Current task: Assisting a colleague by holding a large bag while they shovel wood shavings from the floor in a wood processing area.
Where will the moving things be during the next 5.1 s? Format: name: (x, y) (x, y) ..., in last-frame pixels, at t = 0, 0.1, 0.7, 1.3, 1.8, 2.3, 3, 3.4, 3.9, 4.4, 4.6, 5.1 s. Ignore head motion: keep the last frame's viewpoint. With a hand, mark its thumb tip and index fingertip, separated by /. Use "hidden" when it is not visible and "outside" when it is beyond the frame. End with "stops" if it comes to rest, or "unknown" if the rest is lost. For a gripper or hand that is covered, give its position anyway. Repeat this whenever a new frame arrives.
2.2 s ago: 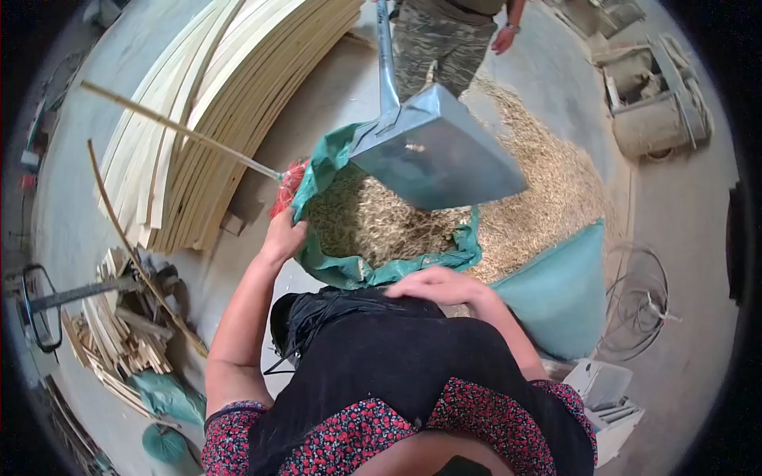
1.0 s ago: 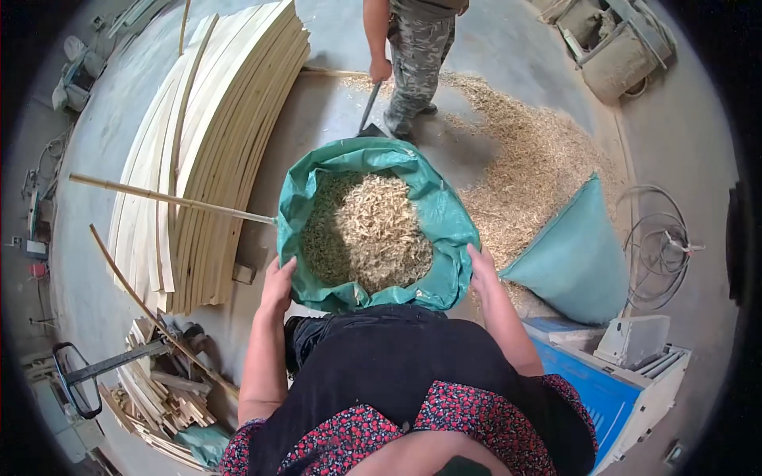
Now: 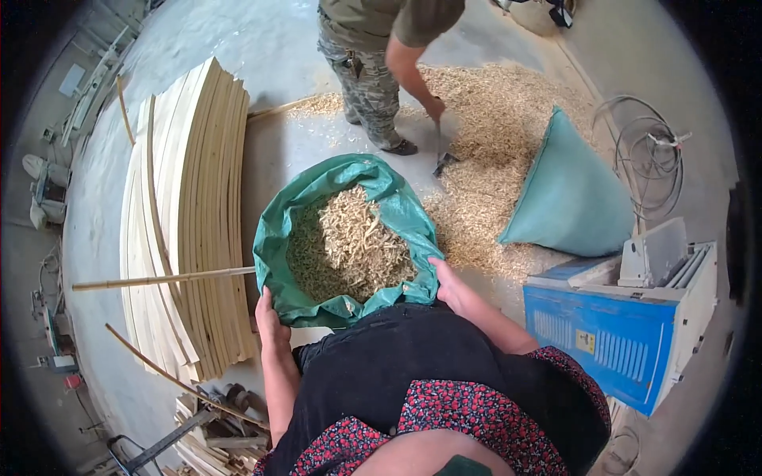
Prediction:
open green sack of wood shavings: (348, 242) (347, 240) (349, 241) (348, 238) (356, 262) (346, 250) (339, 250) (302, 278) (337, 256) (342, 256) (348, 252) (343, 246)
left hand: (267, 287)/(278, 282) (268, 287)/(279, 282) (274, 290)/(276, 282) (279, 289)/(281, 281) (278, 296)/(280, 287) (271, 306)/(275, 297) (273, 308)/(277, 300) (255, 334)/(260, 326) (255, 311)/(264, 304) (263, 308)/(276, 300) (261, 304)/(273, 296) (266, 295)/(275, 286)
right hand: (427, 257)/(415, 260) (426, 257)/(414, 259) (428, 256)/(414, 258) (433, 241)/(419, 242) (435, 233)/(420, 237) (446, 224)/(438, 230) (433, 224)/(427, 225) (368, 258)/(374, 258) (437, 236)/(433, 236) (420, 254)/(412, 255) (435, 248)/(426, 248) (433, 234)/(422, 233)

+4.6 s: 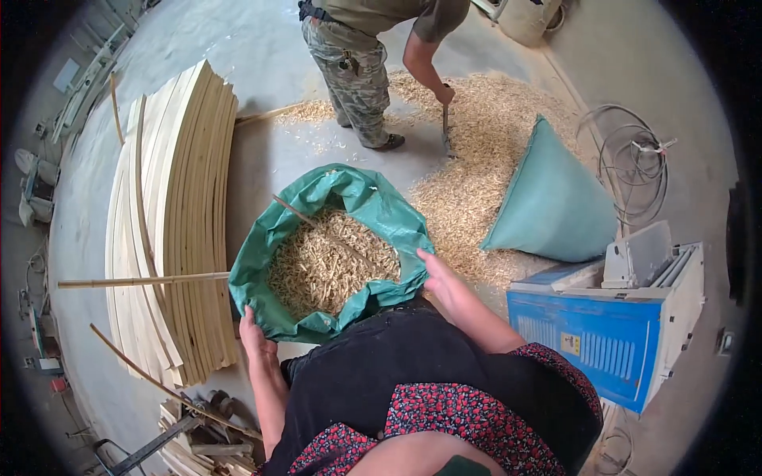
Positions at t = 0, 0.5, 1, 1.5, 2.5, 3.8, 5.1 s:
left hand: (246, 306)/(258, 298) (251, 296)/(259, 287) (256, 298)/(260, 290) (279, 303)/(269, 289) (277, 320)/(259, 307) (276, 306)/(279, 302) (275, 301)/(277, 297)
right hand: (417, 251)/(408, 252) (415, 238)/(404, 237) (416, 231)/(403, 231) (416, 224)/(402, 223) (422, 241)/(413, 240) stops

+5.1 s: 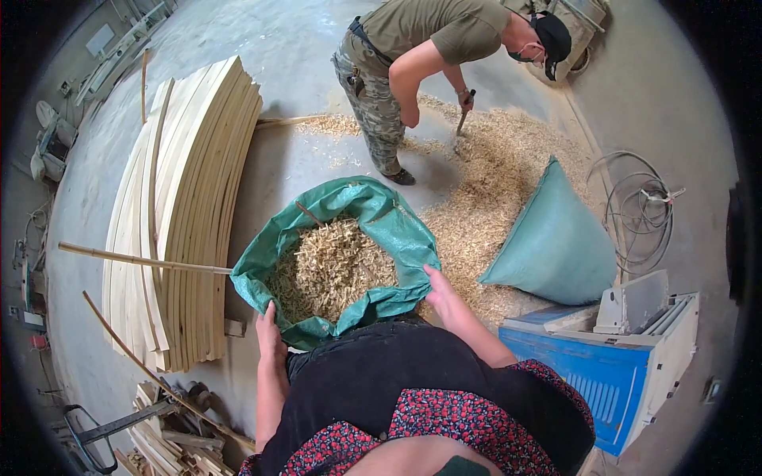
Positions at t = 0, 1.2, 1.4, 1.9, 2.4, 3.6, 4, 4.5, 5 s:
open green sack of wood shavings: (336, 262) (333, 262) (334, 261) (332, 260) (327, 269) (318, 277) (328, 284) (337, 268) (349, 272)
left hand: (272, 303)/(275, 300) (260, 304)/(270, 300) (259, 304)/(271, 299) (263, 303)/(274, 298) (266, 309)/(278, 305) (264, 320)/(270, 314) (263, 325)/(266, 317) (265, 317)/(273, 311) (262, 271)/(269, 276)
right hand: (423, 264)/(413, 265) (422, 257)/(414, 256) (423, 256)/(413, 255) (421, 250)/(410, 248) (432, 262)/(422, 262) (410, 280)/(413, 275) (437, 265)/(436, 265) (412, 273)/(411, 275) (411, 280)/(412, 280)

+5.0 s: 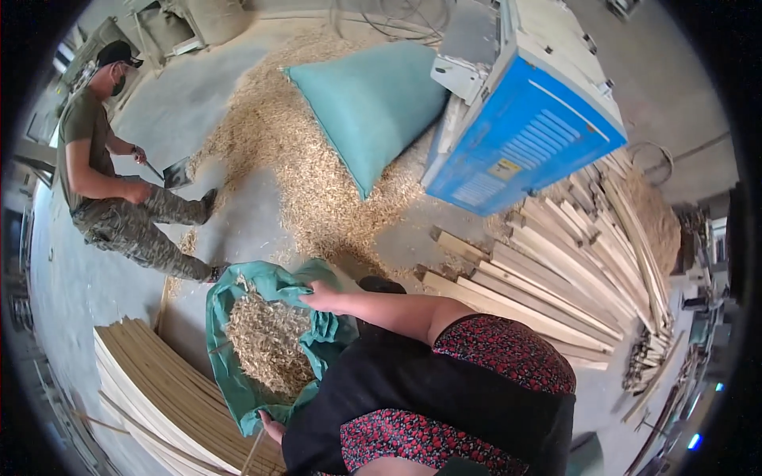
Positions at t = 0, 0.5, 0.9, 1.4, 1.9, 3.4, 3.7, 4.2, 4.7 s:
open green sack of wood shavings: (276, 343) (267, 344) (261, 344) (262, 354) (265, 355) (281, 364) (284, 368) (280, 371) (303, 404)
left hand: (254, 410)/(263, 404) (258, 414)/(263, 403) (263, 422)/(268, 413) (273, 423)/(275, 411) (272, 425)/(274, 413) (292, 430)/(283, 429) (295, 433)/(285, 433) (295, 437)/(291, 433) (359, 475)/(354, 472)
right hand: (300, 297)/(305, 290) (299, 301)/(301, 298) (299, 297)/(304, 293) (299, 290)/(299, 288) (298, 288)/(298, 289) (304, 264)/(301, 263) (304, 266)/(300, 266) (277, 277)/(280, 272) (313, 393)/(316, 387)

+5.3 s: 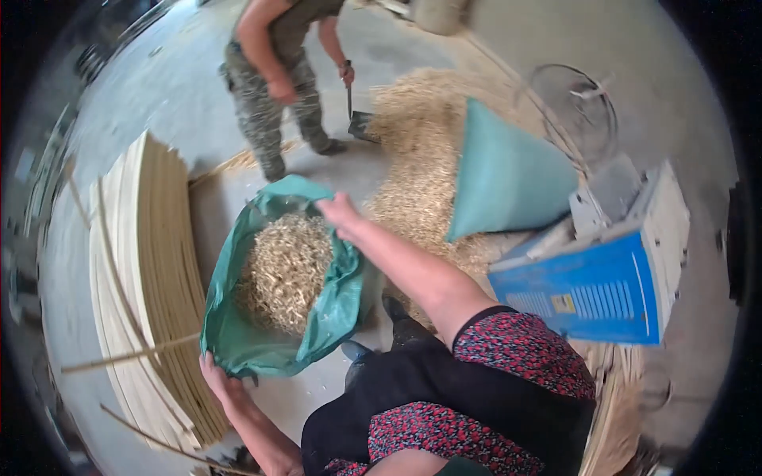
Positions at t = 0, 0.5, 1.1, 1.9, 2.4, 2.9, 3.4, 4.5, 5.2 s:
open green sack of wood shavings: (283, 280) (304, 304) (297, 304) (294, 311) (284, 311) (302, 292) (310, 279) (301, 309) (301, 309)
full tied green sack: (506, 176) (506, 176) (506, 176) (506, 176) (506, 176) (506, 176) (506, 176) (501, 162) (486, 159)
left hand: (209, 353)/(212, 344) (233, 342)/(238, 336) (248, 322)/(257, 320) (248, 328)/(253, 326) (293, 306)/(291, 310) (385, 230)/(379, 238) (400, 213)/(398, 220) (467, 203)/(457, 211) (423, 145)/(411, 135)
right hand: (314, 207)/(312, 208) (347, 271)/(345, 259) (458, 263)/(454, 268) (467, 256)/(466, 259) (457, 240)/(454, 243) (487, 232)/(482, 240) (513, 202)/(503, 208) (515, 190)/(511, 191) (430, 169)/(431, 175)

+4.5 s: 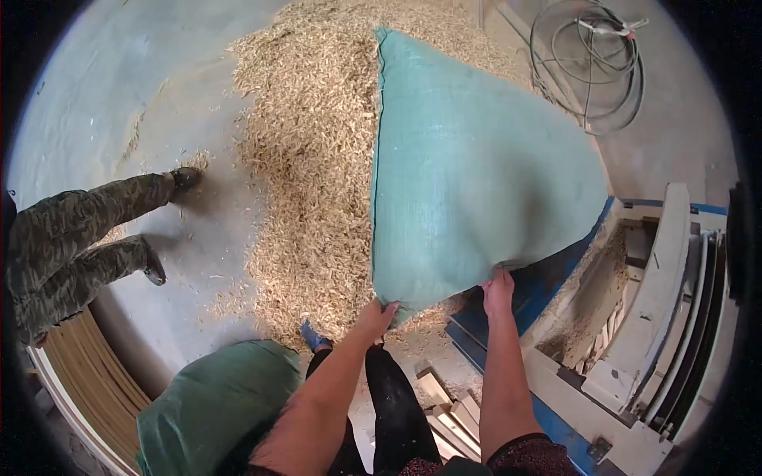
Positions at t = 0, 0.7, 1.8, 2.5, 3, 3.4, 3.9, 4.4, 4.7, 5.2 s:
full tied green sack: (474, 173) (444, 184) (425, 191) (246, 266) (200, 297) (229, 247) (200, 267) (128, 345) (115, 374) (115, 374)
left hand: (399, 304)/(384, 308) (269, 250)/(239, 222) (353, 203)/(316, 166) (209, 341)/(214, 330) outside outside outside unknown
right hand: (499, 265)/(492, 264) (309, 276)/(314, 285) (556, 248)/(539, 238) (362, 410)/(358, 388) (206, 274)/(215, 254) (230, 198)/(252, 154) (203, 196)/(219, 162) (123, 252)/(132, 212) (246, 349)/(239, 301) (397, 400)/(403, 403)

